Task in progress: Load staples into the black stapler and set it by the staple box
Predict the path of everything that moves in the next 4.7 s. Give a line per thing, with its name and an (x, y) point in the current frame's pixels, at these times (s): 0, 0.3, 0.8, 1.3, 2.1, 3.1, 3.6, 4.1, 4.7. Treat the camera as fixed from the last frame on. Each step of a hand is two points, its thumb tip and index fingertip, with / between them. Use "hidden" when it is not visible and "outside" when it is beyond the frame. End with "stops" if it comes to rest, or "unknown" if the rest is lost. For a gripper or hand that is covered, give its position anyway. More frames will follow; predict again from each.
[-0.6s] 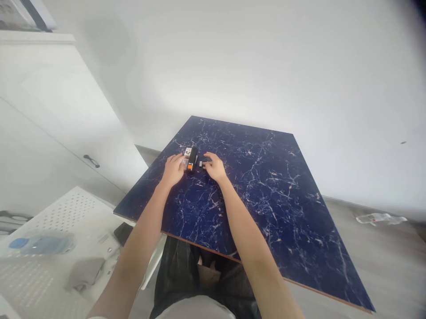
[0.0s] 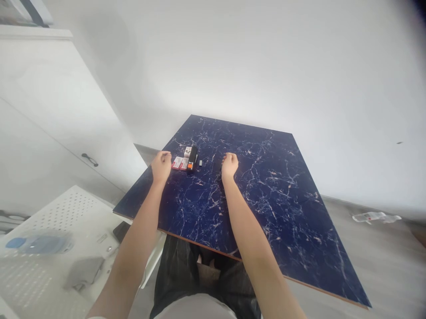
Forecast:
black stapler with orange button: (192, 159) (193, 158) (192, 159) (194, 160) (214, 171) (231, 188) (231, 188) (229, 187) (228, 186)
white staple box with dark picture: (188, 152) (188, 152) (186, 151) (186, 152) (212, 162) (228, 178) stops
small red and white staple box: (177, 163) (177, 162) (176, 161) (176, 160) hidden (207, 174) stops
silver strip of staples: (200, 163) (199, 163) (197, 163) hidden hidden (238, 199) stops
left hand: (169, 156)/(171, 154) (193, 168)/(191, 157) (192, 168)/(190, 158) (192, 170)/(192, 161) (210, 167)/(215, 163) (217, 191)/(220, 186) (217, 190)/(220, 184) (214, 188)/(217, 181) (213, 187)/(216, 180)
right hand: (228, 154)/(224, 152) (201, 165)/(199, 161) (199, 166)/(198, 157) (202, 168)/(201, 165) (231, 184)/(229, 177) (241, 193)/(243, 192) (251, 196)/(250, 191) (250, 199)/(247, 200) (242, 203)/(238, 207)

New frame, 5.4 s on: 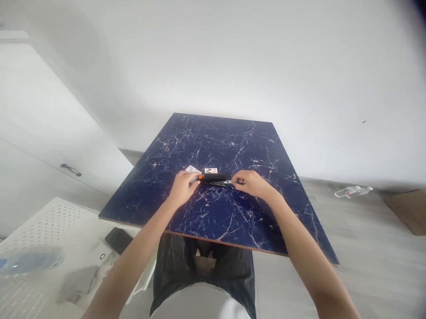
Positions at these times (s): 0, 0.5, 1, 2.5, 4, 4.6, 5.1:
black stapler with orange button: (213, 179) (213, 179) (213, 179) (212, 178) (223, 179) stops
small red and white staple box: (195, 171) (195, 171) (195, 171) (195, 171) (200, 180) (207, 191) (215, 190)
small red and white staple box: (190, 168) (190, 168) (190, 168) (190, 168) (192, 181) hidden hidden
left hand: (198, 181)/(200, 175) (198, 182)/(200, 175) (198, 182)/(200, 175) (201, 186)/(203, 171) (192, 188)/(198, 176) (206, 201)/(213, 185) (214, 194)/(216, 178)
right hand: (236, 183)/(232, 183) (235, 184)/(232, 185) (235, 183)/(232, 185) (243, 188)/(238, 184) (222, 188)/(226, 177) stops

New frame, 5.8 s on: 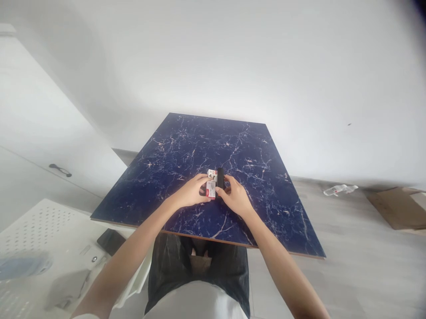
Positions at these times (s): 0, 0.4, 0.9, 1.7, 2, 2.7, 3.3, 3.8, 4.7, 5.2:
black stapler with orange button: (220, 180) (220, 179) (221, 179) (258, 172) (272, 171) (278, 170) stops
white staple box with dark picture: (212, 175) (211, 175) (212, 175) (248, 165) (259, 163) (267, 164) stops
small red and white staple box: (211, 189) (211, 189) (211, 189) (248, 176) (261, 174) (269, 174) stops
left hand: (212, 200)/(216, 180) (210, 200)/(216, 181) (212, 200)/(216, 181) (250, 186)/(249, 173) (263, 183)/(260, 172) (270, 185)/(268, 173) (273, 183)/(271, 170) (227, 168)/(226, 164) (224, 181)/(224, 174) (224, 181)/(224, 174)
right hand: (218, 188)/(222, 177) (219, 190)/(221, 177) (219, 191)/(221, 176) (270, 192)/(273, 185) (267, 193)/(270, 186) (279, 185)/(278, 177) (279, 185)/(281, 175) (256, 182)/(255, 175) (224, 181)/(217, 170) (223, 180)/(217, 170)

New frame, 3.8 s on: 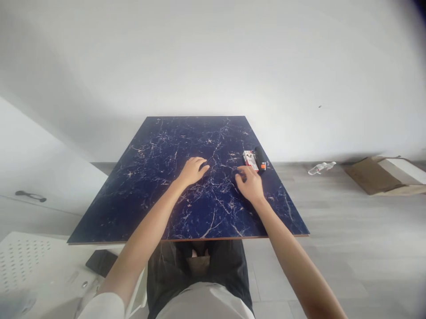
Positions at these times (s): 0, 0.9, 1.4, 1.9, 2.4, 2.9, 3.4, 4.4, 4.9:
black stapler with orange button: (260, 159) (260, 159) (260, 159) (260, 159) (260, 159) (260, 159) (257, 158) (213, 153) (154, 158)
white staple box with dark picture: (248, 155) (248, 155) (248, 155) (248, 155) (248, 155) (248, 155) (247, 156) (205, 158) (147, 163)
small red and white staple box: (252, 165) (252, 165) (252, 165) (252, 165) (252, 165) (252, 165) (237, 165) (207, 164) (146, 170)
left hand: (209, 166)/(209, 162) (207, 180)/(208, 172) (208, 180)/(208, 172) (208, 179)/(208, 172) (208, 180)/(208, 172) (208, 180)/(208, 172) (203, 172)/(203, 162) (183, 163)/(188, 158) (133, 172)/(139, 167)
right hand: (239, 175)/(236, 169) (209, 179)/(201, 169) (208, 178)/(201, 170) (207, 178)/(200, 170) (208, 179)/(200, 170) (207, 178)/(200, 170) (242, 159)/(253, 147) (207, 166)/(216, 151) (147, 173)/(156, 158)

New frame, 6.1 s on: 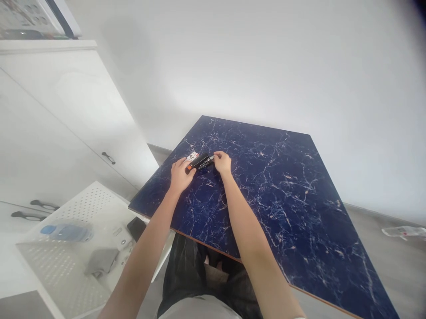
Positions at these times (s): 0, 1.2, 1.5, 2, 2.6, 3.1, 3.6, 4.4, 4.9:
black stapler with orange button: (198, 163) (197, 163) (197, 162) (197, 162) (199, 162) (198, 163) (203, 162) (245, 186) (246, 188)
white staple box with dark picture: (193, 156) (193, 156) (193, 156) (193, 156) (193, 156) (193, 156) (199, 154) (240, 177) (242, 178)
small red and white staple box: hidden hidden hidden hidden (188, 166) (188, 167) hidden hidden (229, 179)
silver strip of staples: (211, 159) (211, 158) (211, 159) hidden hidden hidden (209, 162) (249, 187) hidden
left hand: (194, 169)/(193, 163) (193, 168)/(193, 164) (193, 168)/(192, 165) (194, 168)/(193, 166) (189, 168)/(193, 163) (176, 166)/(180, 162) (198, 160)/(202, 155) (240, 188)/(243, 179) (238, 197)/(242, 186)
right hand: (216, 156)/(213, 154) (221, 155)/(219, 157) (215, 159)/(213, 153) (211, 164)/(205, 156) (212, 163)/(208, 156) (212, 163)/(208, 157) (215, 164)/(210, 155) (262, 193)/(255, 179) (255, 193)/(253, 180)

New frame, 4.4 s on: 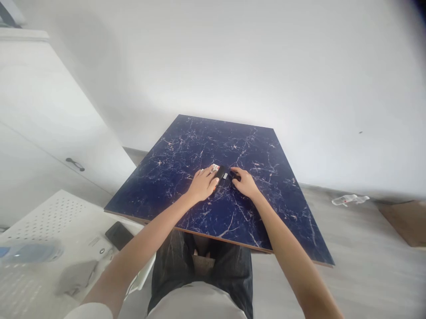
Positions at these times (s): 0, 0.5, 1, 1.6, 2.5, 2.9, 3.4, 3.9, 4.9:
small red and white staple box: hidden (206, 170) (203, 166) stops
silver strip of staples: (225, 176) hidden hidden (234, 184) (230, 180) (229, 180) hidden hidden hidden
left hand: (216, 178)/(219, 170) (215, 185)/(218, 176) (207, 180)/(209, 175) (201, 177)/(203, 171) (201, 177)/(205, 171) (201, 177)/(205, 171) (202, 180)/(204, 168) (202, 180)/(203, 168) (204, 174)/(206, 168)
right hand: (236, 180)/(229, 169) (229, 180)/(227, 170) (226, 182)/(227, 180) (237, 186)/(236, 182) (234, 181)/(234, 181) (235, 181)/(233, 181) (233, 180)/(232, 173) (229, 184)/(228, 165) (226, 180)/(228, 164)

